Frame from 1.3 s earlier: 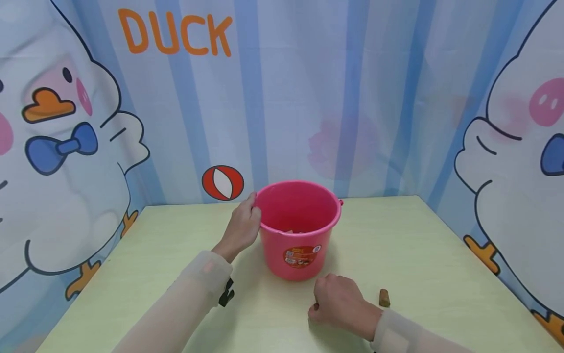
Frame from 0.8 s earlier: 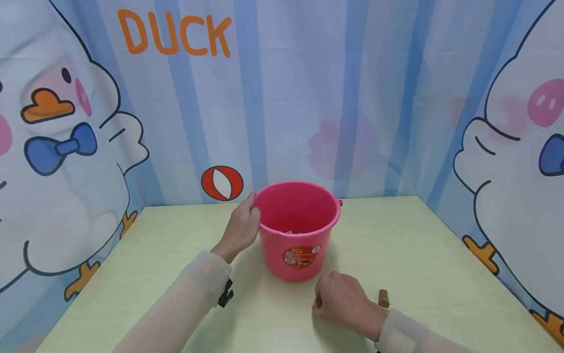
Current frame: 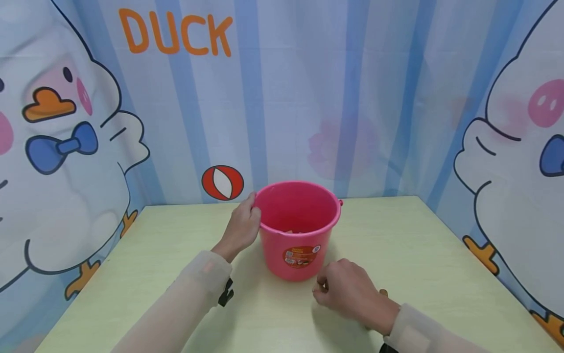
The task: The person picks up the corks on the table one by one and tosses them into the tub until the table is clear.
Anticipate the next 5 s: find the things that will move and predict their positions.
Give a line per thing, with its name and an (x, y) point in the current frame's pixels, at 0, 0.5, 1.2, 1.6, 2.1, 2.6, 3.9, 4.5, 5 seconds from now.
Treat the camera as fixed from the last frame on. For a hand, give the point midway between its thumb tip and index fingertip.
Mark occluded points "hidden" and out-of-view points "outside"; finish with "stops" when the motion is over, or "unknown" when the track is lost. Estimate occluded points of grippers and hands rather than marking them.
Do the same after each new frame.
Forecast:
brown cork: (323, 287) (325, 281) (323, 270) (323, 264) (322, 257) (320, 247) (314, 216) (308, 215) hidden
right hand: (311, 285) (313, 278) (313, 270) (311, 264) (312, 257) (311, 245) (306, 219) (301, 218) (301, 218)

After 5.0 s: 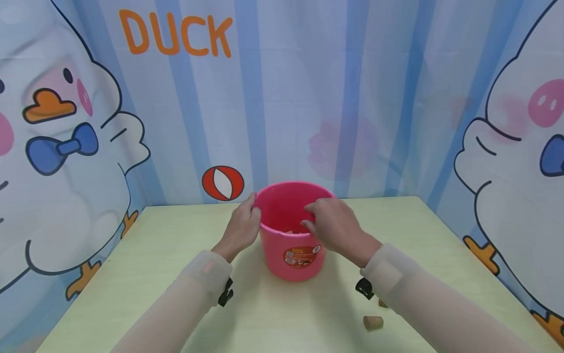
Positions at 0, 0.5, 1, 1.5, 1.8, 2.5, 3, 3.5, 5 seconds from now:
right hand: (301, 218) (301, 215) (305, 215) (310, 220) (315, 222) (325, 228) (330, 238) (331, 251) (349, 295)

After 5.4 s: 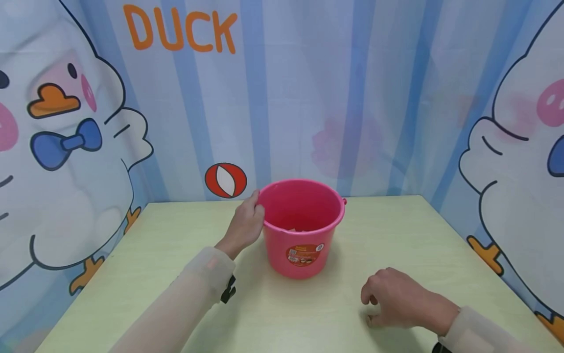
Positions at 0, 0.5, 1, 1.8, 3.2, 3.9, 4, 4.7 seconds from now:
brown cork: (374, 320) (374, 318) (373, 316) (362, 296) (353, 269) (347, 256) (347, 255) (343, 243)
right hand: (363, 306) (369, 308) (370, 304) (353, 291) (342, 267) (337, 256) (336, 255) (333, 244)

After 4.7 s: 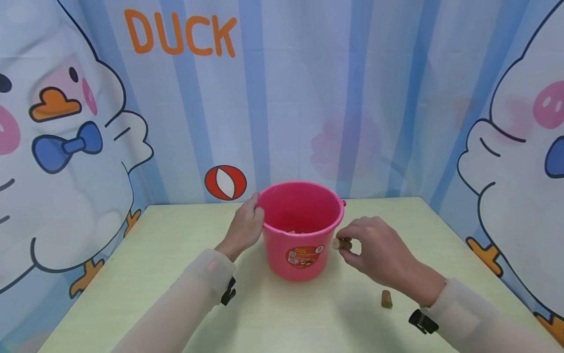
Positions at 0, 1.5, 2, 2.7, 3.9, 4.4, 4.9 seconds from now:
brown cork: (342, 244) (325, 214) (318, 214) hidden hidden hidden hidden
right hand: (332, 245) (317, 219) (308, 217) (304, 219) (314, 217) (322, 216) (329, 220)

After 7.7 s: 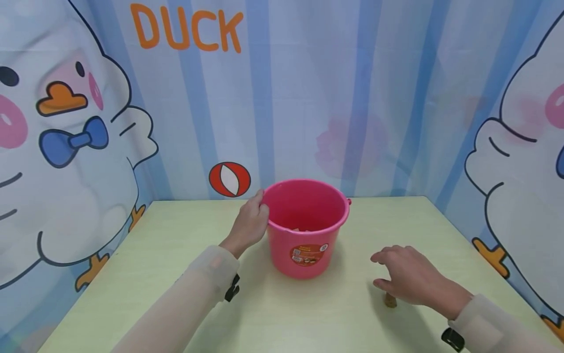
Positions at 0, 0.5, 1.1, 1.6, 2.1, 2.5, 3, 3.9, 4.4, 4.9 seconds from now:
brown cork: (390, 300) (390, 300) (390, 300) (390, 300) (390, 295) (390, 295) (388, 292) (379, 277) (371, 267) (366, 260)
right hand: (365, 268) (371, 277) (383, 286) (383, 289) (383, 290) (382, 290) (380, 288) (369, 274) (362, 266) (356, 259)

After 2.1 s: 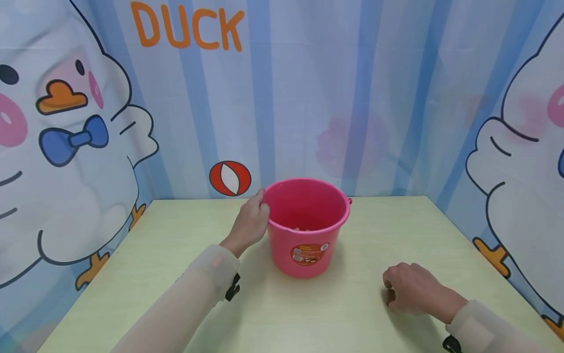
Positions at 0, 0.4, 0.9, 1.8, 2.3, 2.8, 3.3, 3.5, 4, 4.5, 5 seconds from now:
brown cork: (390, 295) (391, 295) (389, 291) (380, 277) (372, 267) (367, 259) (362, 249) (362, 244) (359, 239) (357, 230) (353, 224)
right hand: (383, 290) (383, 290) (381, 288) (370, 274) (363, 265) (357, 259) (352, 249) (351, 245) (349, 239) (346, 230) (344, 223)

